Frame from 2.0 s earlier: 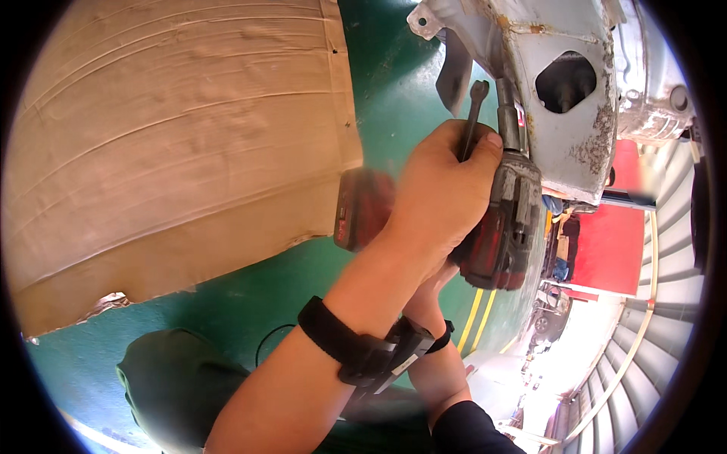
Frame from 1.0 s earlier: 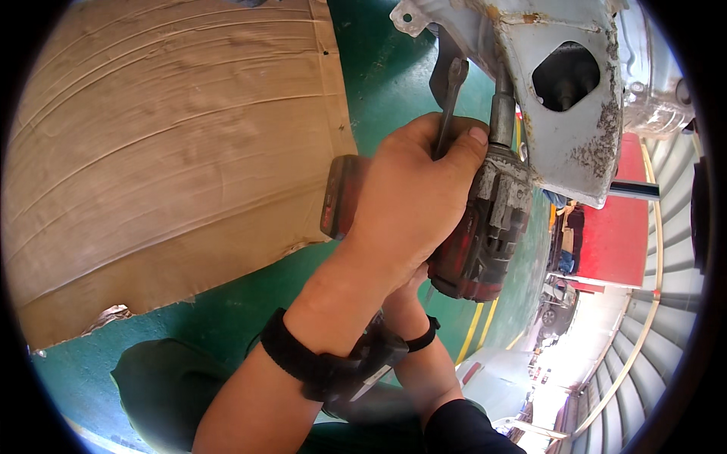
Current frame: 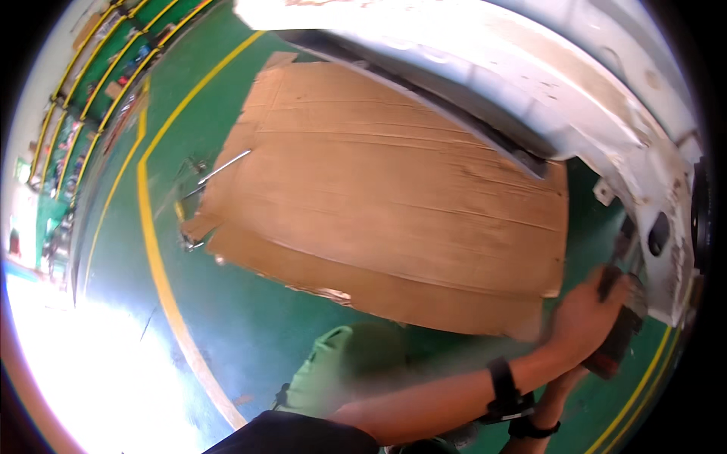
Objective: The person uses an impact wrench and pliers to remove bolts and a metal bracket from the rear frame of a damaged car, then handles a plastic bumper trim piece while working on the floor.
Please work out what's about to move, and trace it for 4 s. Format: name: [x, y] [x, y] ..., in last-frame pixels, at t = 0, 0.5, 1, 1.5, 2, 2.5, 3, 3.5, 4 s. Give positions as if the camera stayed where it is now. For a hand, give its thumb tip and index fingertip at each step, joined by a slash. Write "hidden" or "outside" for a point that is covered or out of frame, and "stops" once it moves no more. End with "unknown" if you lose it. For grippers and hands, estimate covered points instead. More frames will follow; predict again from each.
red cordless impact wrench: [617, 329] [608, 320] [602, 313] [610, 331] [609, 336] [608, 329] [598, 329] [594, 339] [597, 350]
small open-end wrench: [615, 263] [570, 264] [575, 284] [574, 293] [570, 295] [568, 291] [560, 297] [557, 263] [611, 211]
silver deep socket: [632, 251] [614, 246] [625, 243] [654, 258] [662, 267] [659, 261] [648, 261] [635, 264] [634, 263]
left hand: [616, 277]/[608, 280] [582, 273]/[585, 280] [588, 299]/[592, 282] [578, 300]/[587, 286] [568, 303]/[584, 292] [566, 300]/[583, 291] [563, 308]/[576, 300] [572, 269]/[580, 269] [627, 214]/[629, 225]
right hand: [557, 330]/[580, 316] [549, 313]/[575, 299] [564, 328]/[577, 313] [566, 357]/[579, 345] [567, 364]/[581, 353] [566, 362]/[579, 351] [567, 350]/[578, 339] [569, 319]/[577, 311] [567, 339]/[575, 327]

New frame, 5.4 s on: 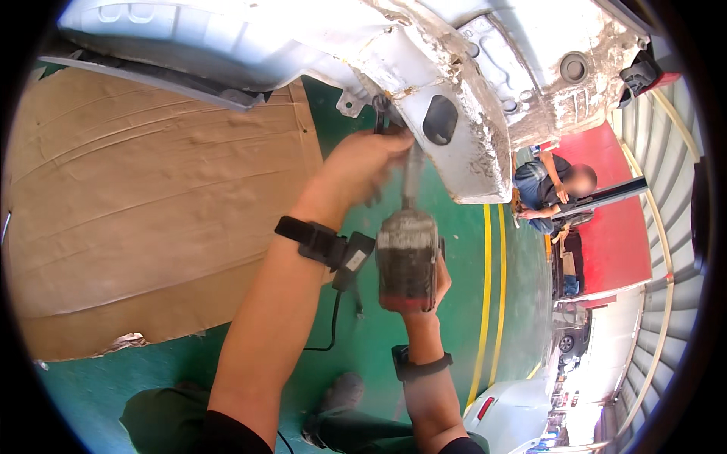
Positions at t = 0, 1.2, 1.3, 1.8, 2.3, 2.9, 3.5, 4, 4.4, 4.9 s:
red cordless impact wrench: [408, 261] [343, 327] stops
small open-end wrench: [381, 127] [358, 226] [357, 224] [407, 226] [391, 277] [409, 273] [400, 269] [386, 266] [368, 257] [287, 265]
silver deep socket: [411, 176] [351, 250] [351, 246] [373, 252] [342, 254] [490, 151] [503, 145] [500, 145] [448, 214] [333, 285]
left hand: [406, 138]/[411, 150] [329, 205]/[333, 210] [336, 206]/[340, 210] [345, 192]/[343, 198] [320, 273]/[310, 273] [334, 275]/[327, 273] [339, 278]/[328, 278] [327, 264]/[317, 262] [309, 261]/[300, 255] [261, 271]/[255, 269]
right hand: [407, 259]/[414, 235] [329, 291]/[327, 270] [346, 267]/[340, 244] [350, 251]/[345, 252] [323, 259]/[323, 265] [487, 140]/[460, 148] [487, 130]/[477, 152] [487, 131]/[476, 152] [429, 198]/[415, 214] [318, 286]/[320, 288]

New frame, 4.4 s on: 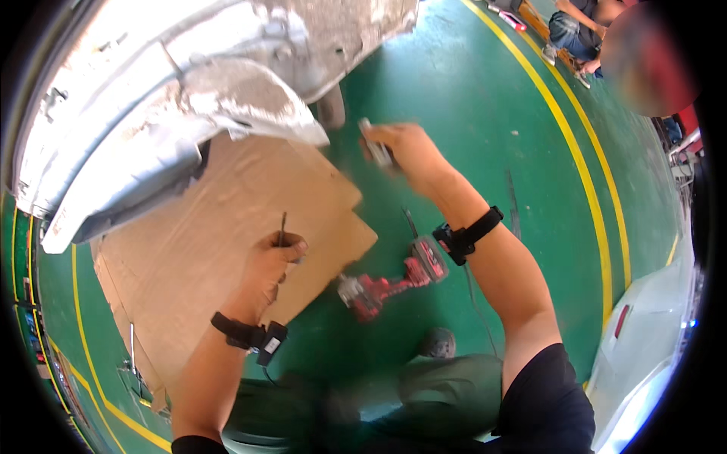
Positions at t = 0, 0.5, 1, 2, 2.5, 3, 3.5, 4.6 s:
small open-end wrench: [282, 236] [298, 257] [287, 258] [283, 266] stops
silver deep socket: [374, 143] [364, 252] [296, 251] stops
long offset box-end wrench: [411, 226] [411, 226] [411, 226] [424, 182] [439, 69] [348, 49] [342, 80] [357, 76]
left hand: [304, 247]/[301, 245] [309, 265]/[307, 265] [289, 266]/[290, 260] [295, 265]/[285, 263] [290, 244]/[279, 246] [234, 74]/[228, 66] [261, 65]/[264, 51] [267, 81]/[257, 68]
right hand: [369, 134]/[371, 156] [363, 256]/[372, 256] [340, 243]/[341, 239] [419, 186]/[419, 183] [482, 58]/[459, 57] [367, 61]/[358, 66] [318, 86]/[316, 73] [456, 64]/[443, 75]

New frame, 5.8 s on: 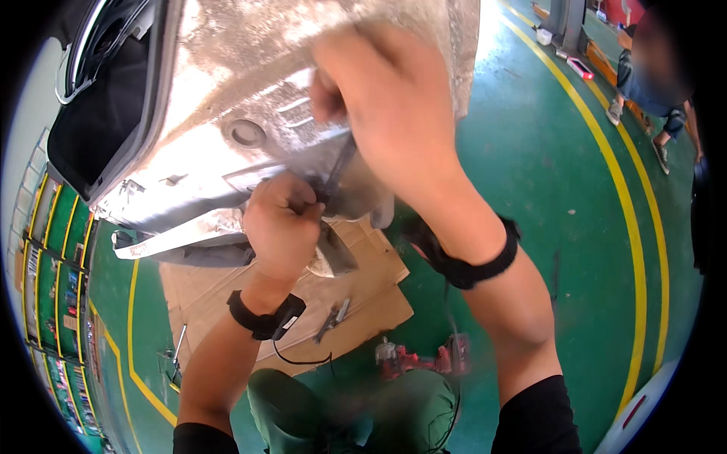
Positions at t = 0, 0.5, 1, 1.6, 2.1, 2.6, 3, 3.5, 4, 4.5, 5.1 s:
long offset box-end wrench: [338, 166] [375, 171] [370, 215] [324, 159] [339, 159] [390, 183] [326, 160] [363, 173] [390, 207] [302, 180] [375, 177]
left hand: [309, 206]/[300, 201] [313, 208]/[310, 199] [317, 204]/[310, 193] [312, 200]/[309, 189] [315, 204]/[310, 193] [313, 203]/[309, 190] [315, 199]/[310, 191] stops
right hand: [335, 64]/[344, 81] [391, 141]/[385, 154] [417, 215]/[410, 222] [337, 106]/[361, 110] [346, 102]/[376, 106] [416, 186]/[414, 180] [318, 123]/[341, 120] [391, 131]/[391, 134] [445, 191]/[434, 199] [271, 124]/[311, 106] [382, 152]/[404, 148]

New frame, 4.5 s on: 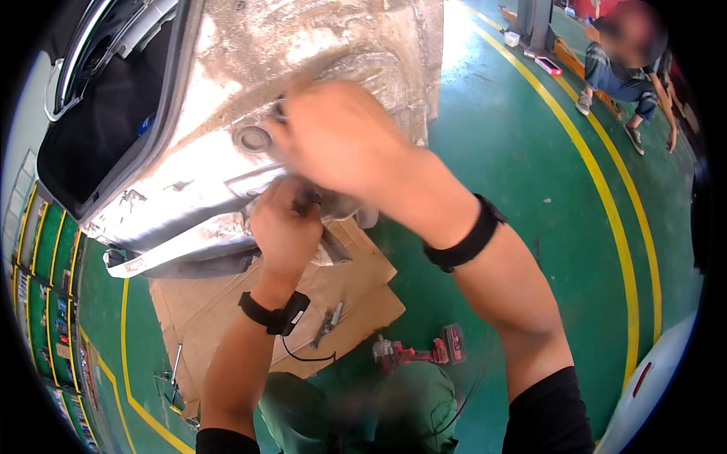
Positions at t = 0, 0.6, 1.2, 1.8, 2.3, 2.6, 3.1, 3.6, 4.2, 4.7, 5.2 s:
long offset box-end wrench: [301, 182] [364, 176] [361, 182] [377, 193] [343, 229] [345, 228] [354, 225] [326, 158] [378, 204] [340, 237] [316, 167]
right hand: [278, 132]/[310, 117] [370, 152]/[387, 149] [365, 158]/[370, 156] [412, 172]/[402, 182] [367, 232]/[367, 239] [368, 236]/[366, 241] [393, 223]/[393, 235] [311, 114]/[341, 118] [439, 191]/[426, 192] [359, 249]/[354, 256] [321, 122]/[342, 129]

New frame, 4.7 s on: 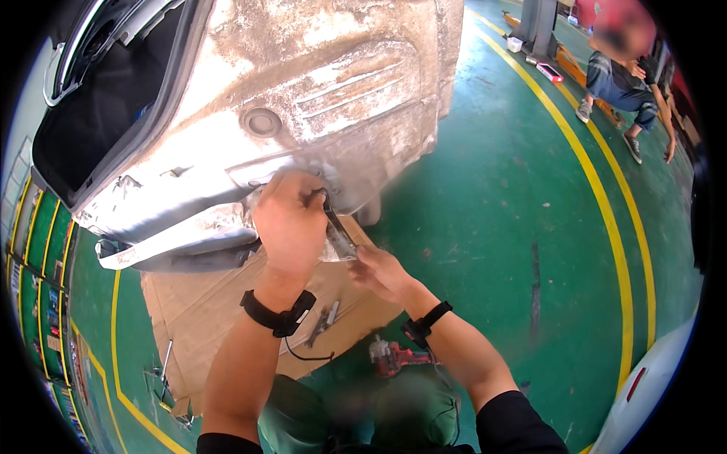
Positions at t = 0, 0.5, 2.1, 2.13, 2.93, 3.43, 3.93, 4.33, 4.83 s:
long offset box-end wrench: [342, 233] [323, 156] [291, 158] [304, 158] [343, 231] [318, 159] [377, 203] [340, 228] [382, 188]
right hand: [360, 246]/[354, 253] [334, 106]/[355, 116] [281, 104]/[310, 104] [279, 97]/[312, 100] [357, 253]/[356, 247] [330, 121]/[355, 114] [427, 204]/[430, 196] [345, 245]/[349, 244] [432, 188]/[444, 194]

